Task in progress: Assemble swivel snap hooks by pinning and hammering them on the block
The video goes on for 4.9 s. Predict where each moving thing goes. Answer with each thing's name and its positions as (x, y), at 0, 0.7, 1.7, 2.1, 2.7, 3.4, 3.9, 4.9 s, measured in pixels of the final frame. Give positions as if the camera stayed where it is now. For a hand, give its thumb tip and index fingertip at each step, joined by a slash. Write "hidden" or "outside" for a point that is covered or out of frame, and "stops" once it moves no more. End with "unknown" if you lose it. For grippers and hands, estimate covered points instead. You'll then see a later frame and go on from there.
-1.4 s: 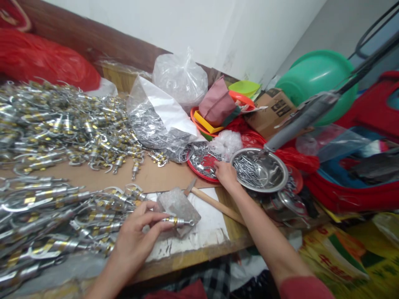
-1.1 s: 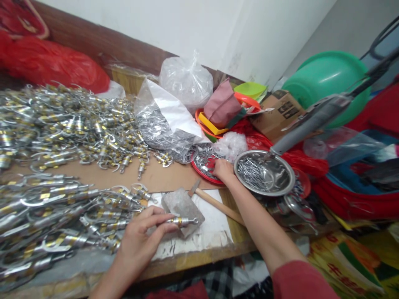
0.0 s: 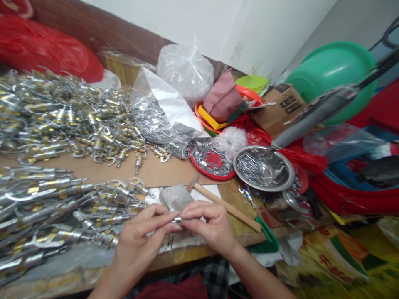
wooden-handled hammer: (223, 204) (223, 204) (223, 204) (223, 204) (223, 204) (221, 198) (212, 224) (235, 219)
left hand: (174, 222)/(184, 216) (172, 220)/(174, 224) (175, 219)/(170, 190) (172, 222)/(168, 189) (171, 223)/(168, 192) (173, 223)/(169, 190) (173, 224)/(168, 191) (151, 160)/(143, 140)
right hand: (182, 222)/(180, 221) (191, 229)/(174, 229) (212, 162)/(214, 161) (197, 182)/(194, 179) (188, 229)/(168, 216) (221, 205)/(217, 191) (217, 227)/(201, 213) (206, 166)/(204, 164)

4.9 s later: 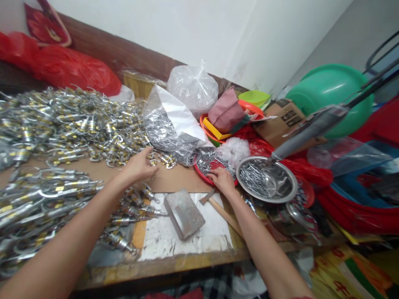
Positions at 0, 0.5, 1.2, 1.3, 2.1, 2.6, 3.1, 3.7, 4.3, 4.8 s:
swivel snap hook: (148, 169) (176, 217) (174, 222) (181, 224) (184, 229) (181, 236) (175, 238) (179, 219) (177, 222) (176, 222)
left hand: (159, 166)/(153, 148) (177, 217)/(171, 196) (176, 227)/(179, 218) (176, 226)/(178, 216) (178, 234)/(184, 233) (181, 225)/(181, 220) (174, 232)/(172, 211) (182, 222)/(178, 219) (171, 222)/(177, 223) (169, 222)/(177, 222)
right hand: (209, 175)/(208, 173) (206, 181)/(203, 179) (183, 225)/(178, 208) (182, 232)/(181, 213) (198, 238)/(184, 237) (187, 240)/(179, 233) (184, 248)/(175, 241) (185, 220)/(177, 219) (187, 225)/(173, 221) (181, 226)/(176, 225)

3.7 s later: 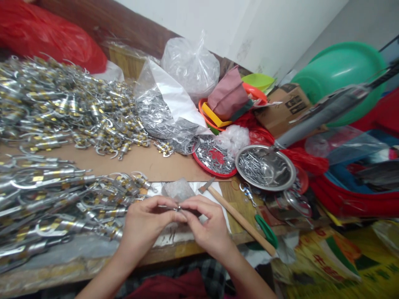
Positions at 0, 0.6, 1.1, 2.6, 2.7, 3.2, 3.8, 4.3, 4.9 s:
wooden-handled hammer: (237, 216) (237, 216) (237, 216) (237, 216) (237, 216) (237, 216) (237, 216) (232, 214) (223, 222)
swivel snap hook: (178, 209) (176, 213) (175, 212) (175, 222) stops
left hand: (181, 212)/(177, 209) (170, 212)/(176, 213) (168, 212)/(176, 212) (176, 212)/(158, 183) (177, 211)/(160, 182) (177, 212)/(159, 185) stops
right hand: (185, 210)/(176, 209) (187, 215)/(172, 212) (180, 216)/(175, 215) (220, 165)/(216, 163) (219, 166)/(215, 162) (213, 165)/(209, 164) (174, 207)/(166, 205) (228, 206)/(224, 209) (229, 235)/(218, 214)

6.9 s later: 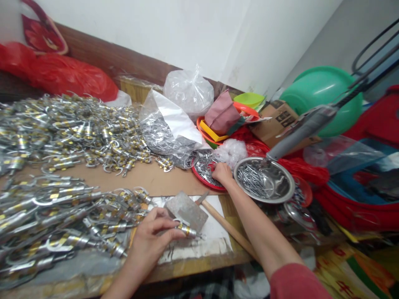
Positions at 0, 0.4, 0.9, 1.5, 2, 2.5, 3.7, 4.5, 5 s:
swivel snap hook: (186, 228) (182, 221) (183, 225) (185, 228) (182, 229) (185, 228) (178, 223) (182, 227) (183, 229)
left hand: (183, 229)/(182, 227) (184, 226)/(179, 213) (185, 228)/(187, 223) (182, 225)/(182, 231) (181, 224)/(181, 220) (185, 222)/(174, 200) (183, 224)/(177, 201) (183, 224)/(176, 202) (183, 225)/(173, 201)
right hand: (210, 167)/(212, 164) (186, 222)/(184, 222) (187, 228)/(185, 227) (197, 245)/(185, 237) (191, 236)/(182, 230) (218, 177)/(215, 176) (185, 237)/(186, 237) (186, 243)/(181, 236) (221, 222)/(219, 215)

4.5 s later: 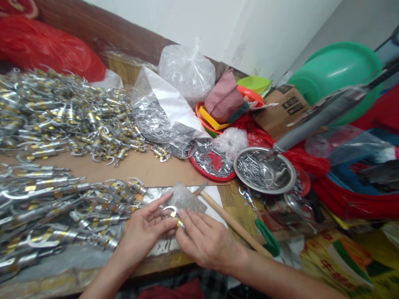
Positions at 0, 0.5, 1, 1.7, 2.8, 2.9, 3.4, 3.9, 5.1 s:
wooden-handled hammer: (231, 221) (226, 215) (224, 227) (229, 217) (233, 222) stops
left hand: (178, 218)/(171, 194) (179, 218)/(169, 193) (179, 218)/(165, 190) (176, 217)/(175, 217) (178, 222)/(181, 210) (178, 223)/(184, 220) (176, 223)/(178, 228) (179, 224)/(172, 198) (179, 222)/(169, 193)
right hand: (182, 237)/(177, 230) (218, 212)/(216, 206) (223, 233)/(205, 215) (218, 191)/(213, 189) (180, 221)/(179, 221) (182, 221)/(181, 222) (197, 238)/(181, 232) (186, 222)/(182, 220) (185, 211)/(176, 215)

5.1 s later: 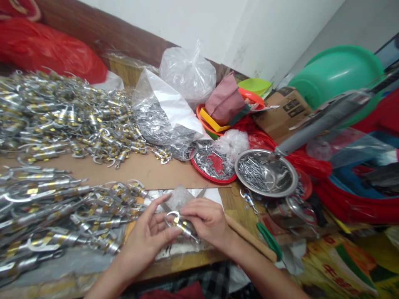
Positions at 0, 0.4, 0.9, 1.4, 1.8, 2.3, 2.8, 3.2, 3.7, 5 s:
wooden-handled hammer: (236, 225) (236, 225) (231, 221) (230, 230) (226, 234) (233, 223) (232, 219) stops
swivel snap hook: hidden hidden hidden hidden hidden hidden hidden hidden (184, 214) (184, 226)
left hand: (181, 225)/(171, 195) (182, 225)/(171, 196) (183, 227)/(171, 196) (182, 225)/(170, 195) (180, 226)/(168, 196) (114, 173)/(112, 171) (137, 142)/(136, 150) (158, 149)/(154, 138) (181, 216)/(182, 204) (177, 226)/(180, 231)
right hand: (187, 214)/(179, 218) (192, 226)/(177, 224) (219, 212)/(216, 198) (229, 234)/(217, 214) (224, 237)/(213, 217) (221, 215)/(219, 206) (222, 203)/(220, 194) (207, 169)/(207, 165) (207, 180)/(204, 182) (197, 240)/(185, 236)

